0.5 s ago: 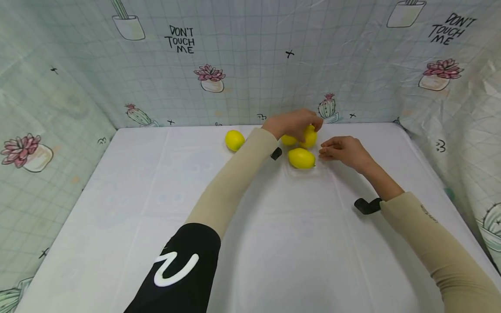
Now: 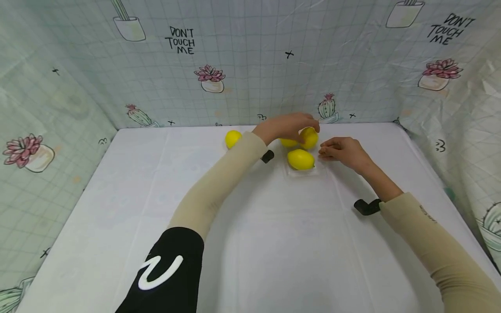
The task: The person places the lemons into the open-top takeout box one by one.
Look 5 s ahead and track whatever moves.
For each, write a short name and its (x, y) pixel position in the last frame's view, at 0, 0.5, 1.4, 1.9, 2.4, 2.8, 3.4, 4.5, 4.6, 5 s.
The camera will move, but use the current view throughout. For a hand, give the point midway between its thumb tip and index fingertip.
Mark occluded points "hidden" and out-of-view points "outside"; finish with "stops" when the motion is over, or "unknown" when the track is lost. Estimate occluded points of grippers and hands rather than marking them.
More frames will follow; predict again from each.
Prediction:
yellow lemon: (233, 139) (233, 139) (245, 144) (246, 149) (243, 150) (241, 152) (254, 143) (293, 145) (297, 147) (311, 152)
left hand: (310, 139) (260, 123) (241, 140) (242, 148) (241, 152) (236, 152) (256, 146) (294, 147) (297, 148) (312, 151)

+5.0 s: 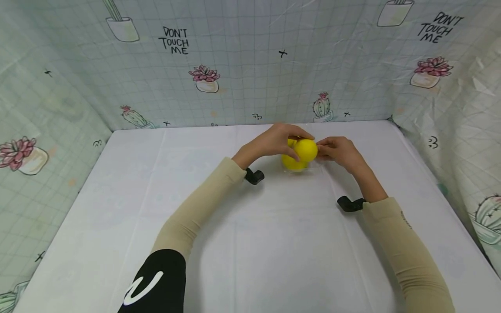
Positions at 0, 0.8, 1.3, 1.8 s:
left hand: (307, 149) (313, 157) (308, 153) (308, 156)

